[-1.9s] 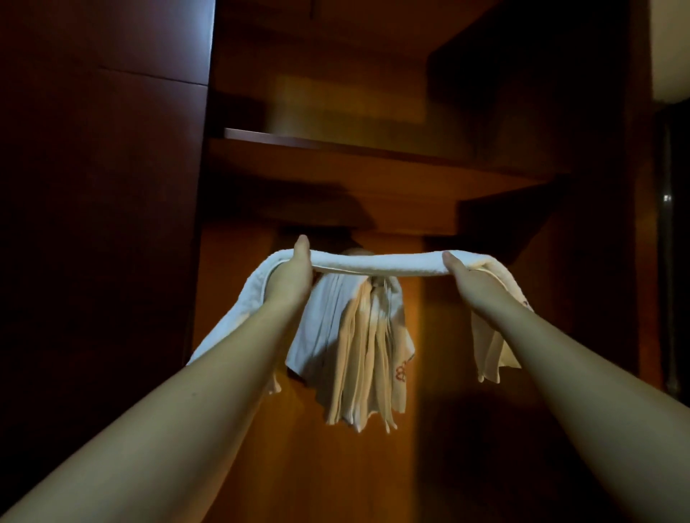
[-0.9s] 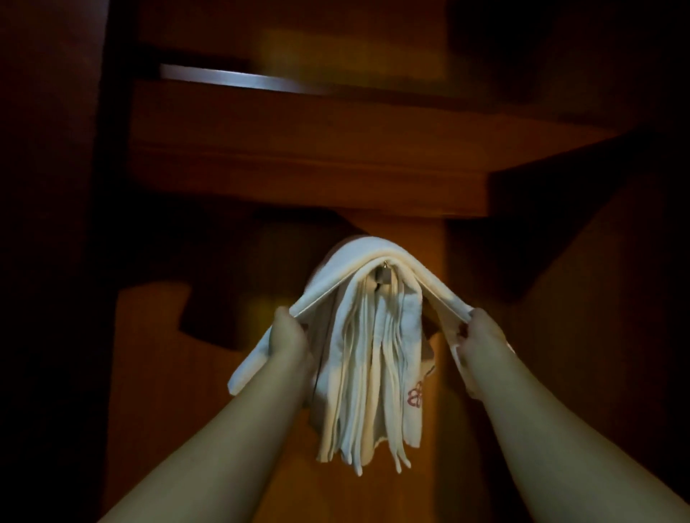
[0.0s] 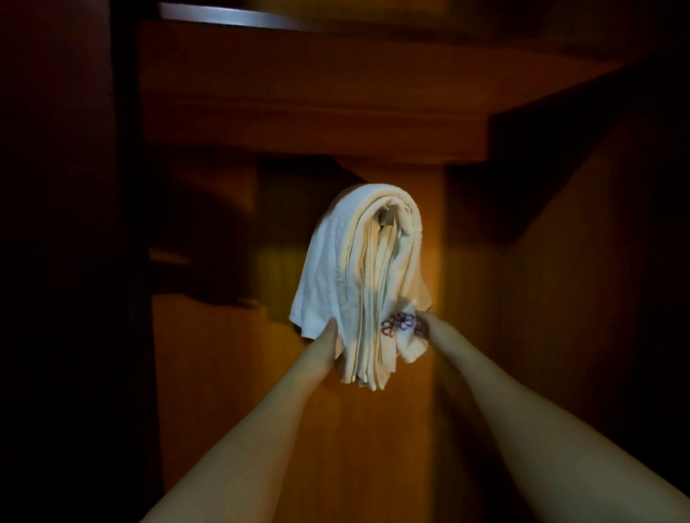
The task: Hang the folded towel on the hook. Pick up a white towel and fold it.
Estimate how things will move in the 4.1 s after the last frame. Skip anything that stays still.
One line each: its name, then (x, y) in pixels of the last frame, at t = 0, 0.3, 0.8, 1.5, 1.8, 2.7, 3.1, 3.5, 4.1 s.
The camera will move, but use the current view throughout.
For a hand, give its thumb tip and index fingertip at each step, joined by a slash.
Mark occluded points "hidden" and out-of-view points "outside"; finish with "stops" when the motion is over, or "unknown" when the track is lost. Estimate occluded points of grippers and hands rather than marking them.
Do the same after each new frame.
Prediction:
white towel with purple flower: (372, 193) (386, 200) stops
left hand: (335, 318)/(339, 339) (324, 352)/(330, 368) outside unknown
right hand: (414, 313)/(404, 321) (444, 367)/(431, 375) outside unknown

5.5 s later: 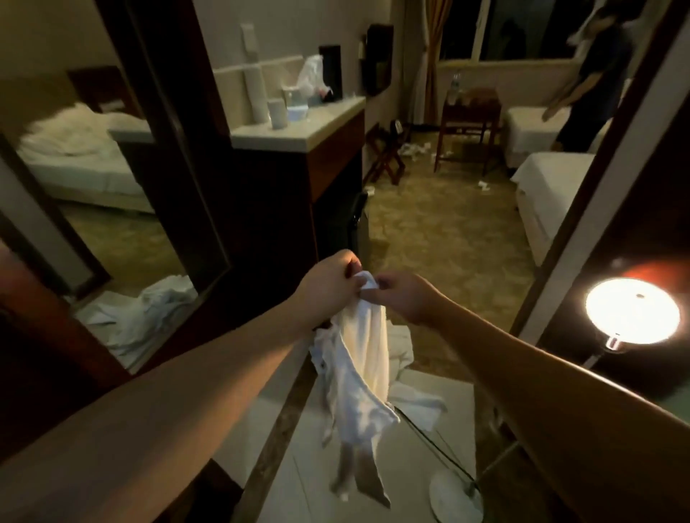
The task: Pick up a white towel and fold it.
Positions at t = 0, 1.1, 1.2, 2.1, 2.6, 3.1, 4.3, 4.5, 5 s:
white towel with red flower: (359, 377) outside outside hidden hidden hidden hidden hidden hidden
left hand: (365, 274)/(360, 271) outside unknown

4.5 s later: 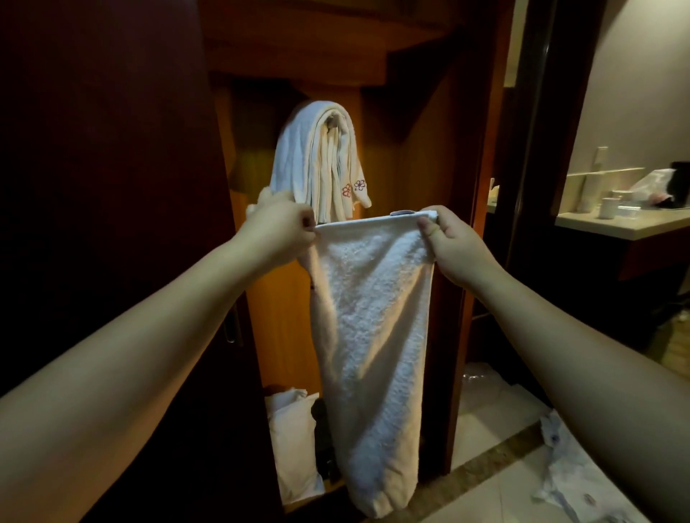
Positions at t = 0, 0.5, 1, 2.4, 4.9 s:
white towel with red flower: (372, 356) (346, 384) (386, 429) (377, 406) (365, 393)
left hand: (314, 225)/(311, 224) (292, 242)/(297, 241) (338, 371)/(342, 358) (312, 266)/(322, 265) (358, 261)/(356, 259)
right hand: (419, 213)/(410, 223) (407, 234)/(400, 247) (416, 268)/(397, 276) (434, 274)/(407, 286) (372, 266)/(362, 255)

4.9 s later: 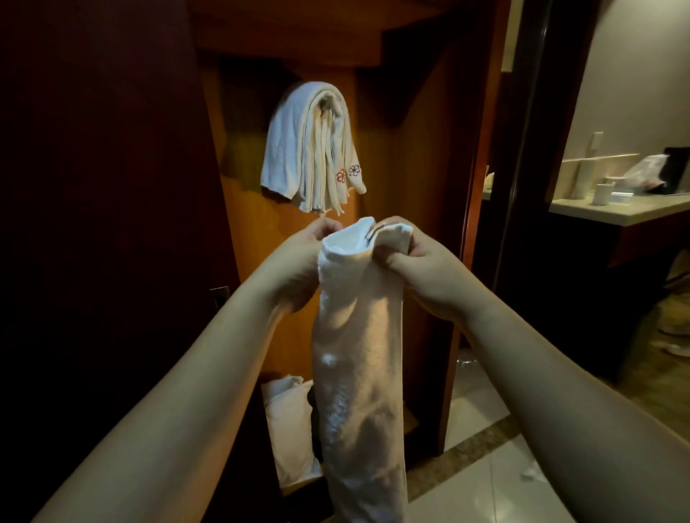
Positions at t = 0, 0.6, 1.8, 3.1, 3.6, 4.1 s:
white towel with red flower: (361, 377) (391, 369) (381, 345) (425, 216) (418, 200) (411, 182)
left hand: (353, 244)/(352, 242) (374, 248)/(378, 229) (350, 220)/(341, 217) (430, 266)/(401, 237) unknown
right hand: (368, 248)/(358, 237) (391, 206)/(392, 189) (389, 362)/(374, 349) (438, 196)/(434, 201) unknown

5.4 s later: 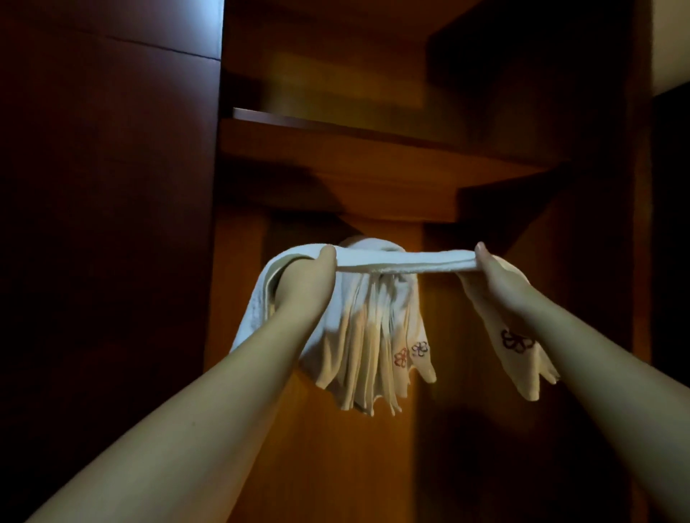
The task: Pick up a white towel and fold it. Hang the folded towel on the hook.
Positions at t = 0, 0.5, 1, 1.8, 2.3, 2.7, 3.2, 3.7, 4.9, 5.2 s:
white towel with red flower: (399, 261) (378, 228) (358, 228) (358, 231) (361, 233) (359, 233) (363, 234) (364, 235) hidden hidden
left hand: (324, 246)/(333, 271) (325, 210)/(320, 234) (316, 207)/(317, 233) (313, 230)/(315, 246) (312, 301)/(298, 271) (270, 291)/(267, 289) (312, 329)/(312, 323) (295, 358)/(301, 357) outside outside
right hand: (472, 246)/(458, 259) (427, 211)/(414, 226) (407, 212)/(390, 224) (405, 229)/(386, 240) (407, 285)/(425, 267) (424, 282)/(429, 281) (408, 308)/(398, 315) (451, 337)/(440, 348) outside outside

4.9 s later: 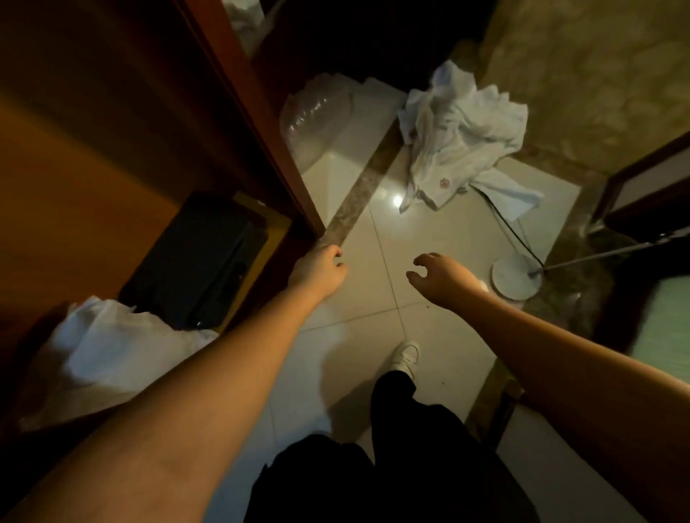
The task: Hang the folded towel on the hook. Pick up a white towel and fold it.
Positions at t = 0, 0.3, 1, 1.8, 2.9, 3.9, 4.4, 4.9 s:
white towel with red flower: (458, 162) (458, 162) (458, 162) (453, 162) (475, 111) outside outside (305, 72)
left hand: (343, 261)/(339, 251) (388, 240)/(385, 236) (411, 187)/(409, 189) (427, 191)/(423, 190) (468, 128)/(466, 126) outside unknown
right hand: (407, 272)/(415, 261) (445, 251)/(450, 242) (457, 207)/(461, 205) (439, 191)/(435, 180) (481, 111)/(482, 111) outside outside outside

